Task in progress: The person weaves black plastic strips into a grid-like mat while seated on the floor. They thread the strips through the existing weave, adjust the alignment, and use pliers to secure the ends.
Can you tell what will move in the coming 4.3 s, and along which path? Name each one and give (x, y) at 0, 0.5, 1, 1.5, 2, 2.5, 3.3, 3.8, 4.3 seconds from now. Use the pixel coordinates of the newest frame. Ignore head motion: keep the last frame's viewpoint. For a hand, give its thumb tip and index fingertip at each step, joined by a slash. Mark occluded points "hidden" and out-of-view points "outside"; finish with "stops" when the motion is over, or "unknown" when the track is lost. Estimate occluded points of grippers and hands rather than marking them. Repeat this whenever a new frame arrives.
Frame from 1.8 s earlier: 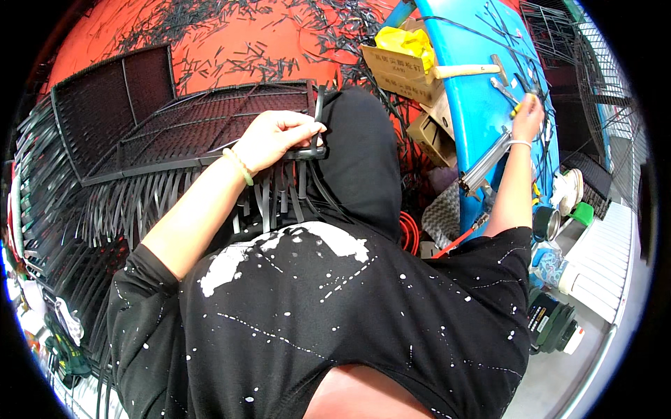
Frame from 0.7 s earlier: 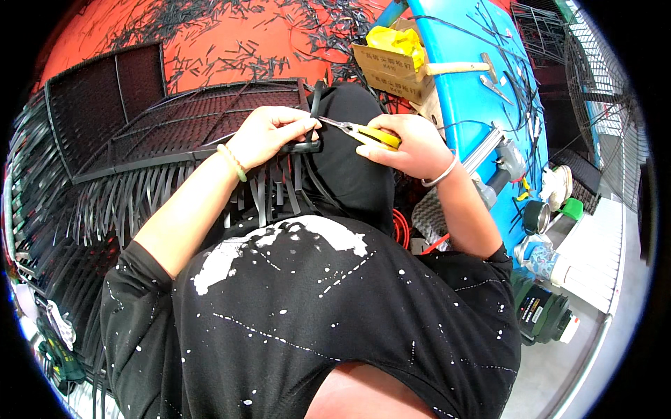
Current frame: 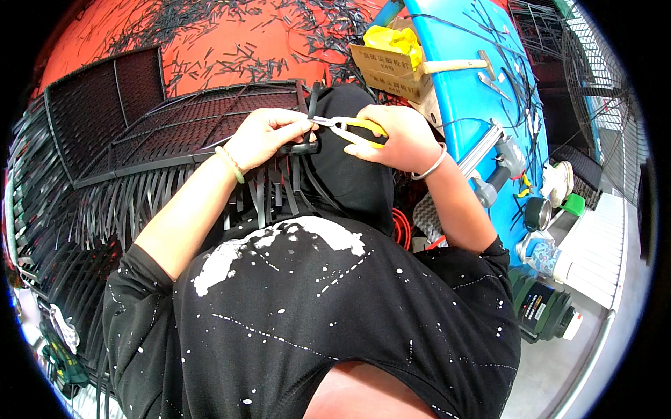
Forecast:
yellow-handled pliers: (353, 128) (361, 112) (490, 90) (494, 109) stops
dark woven wicker frame: (180, 130) (182, 128) (186, 130) (191, 127) (196, 128) (189, 130) (205, 121) (206, 130) (208, 124)
black plastic strip: (310, 119) (308, 133) (303, 130) (301, 134) (301, 134) (304, 133) (300, 136) (295, 155) (299, 160)
left hand: (308, 125)/(316, 128) (308, 126)/(315, 128) (303, 121)/(308, 124) (299, 120)/(305, 123) (299, 118)/(304, 123) (304, 118)/(309, 122) (295, 128)/(299, 114) (286, 152)/(297, 145) (283, 157)/(301, 145)
right hand: (350, 151)/(363, 127) (358, 132)/(375, 112) (475, 96)/(502, 93) (335, 147)/(344, 123) (311, 156)/(315, 142) (306, 154)/(315, 141) (307, 160)/(314, 148) (303, 174)/(311, 163) (306, 178)/(316, 167)

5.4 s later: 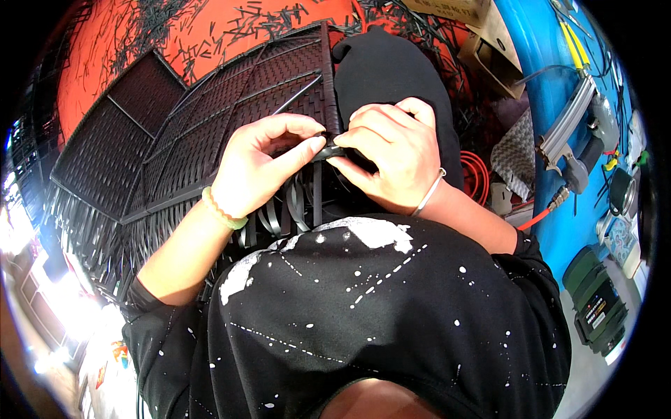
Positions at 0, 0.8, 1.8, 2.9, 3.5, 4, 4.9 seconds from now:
dark woven wicker frame: (207, 124) (209, 120) (209, 119) (206, 119) (203, 124) (208, 117) (187, 133)
black plastic strip: (328, 141) (329, 140) (329, 139) (324, 136) (332, 140) (327, 144) (325, 126)
left hand: (319, 147)/(320, 133) (320, 136)/(320, 129) (321, 135)/(319, 130) (306, 138)/(316, 126) (317, 142)/(328, 128) (309, 149)/(321, 135) (296, 151)/(285, 131)
right hand: (342, 158)/(350, 146) (341, 156)/(349, 141) (340, 158)/(348, 142) (337, 153)/(347, 143) (342, 155)/(351, 143) (337, 159)/(342, 145) (337, 139)/(345, 128)

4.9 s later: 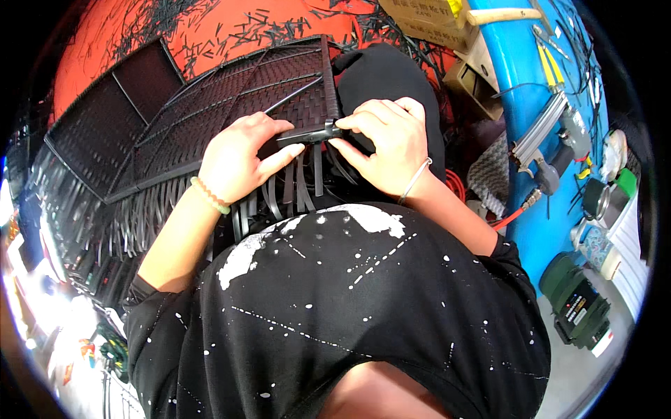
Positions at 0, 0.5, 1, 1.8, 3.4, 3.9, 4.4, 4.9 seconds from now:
dark woven wicker frame: (197, 117) (202, 123) (209, 120) (233, 116) (224, 116) stops
black plastic strip: (330, 128) (363, 118) (376, 110) (388, 120) (379, 121) (384, 117) (380, 121) (372, 119)
left hand: (300, 148)/(290, 130) (331, 138)/(309, 122) (357, 126)/(336, 114) (368, 136)/(344, 123) stops
right hand: (339, 140)/(349, 131) (377, 110)/(374, 108) (386, 104)/(381, 102) (384, 97)/(385, 129) (377, 102)/(382, 119) (376, 94)/(388, 122) (372, 103)/(380, 125) (373, 104)/(375, 132)

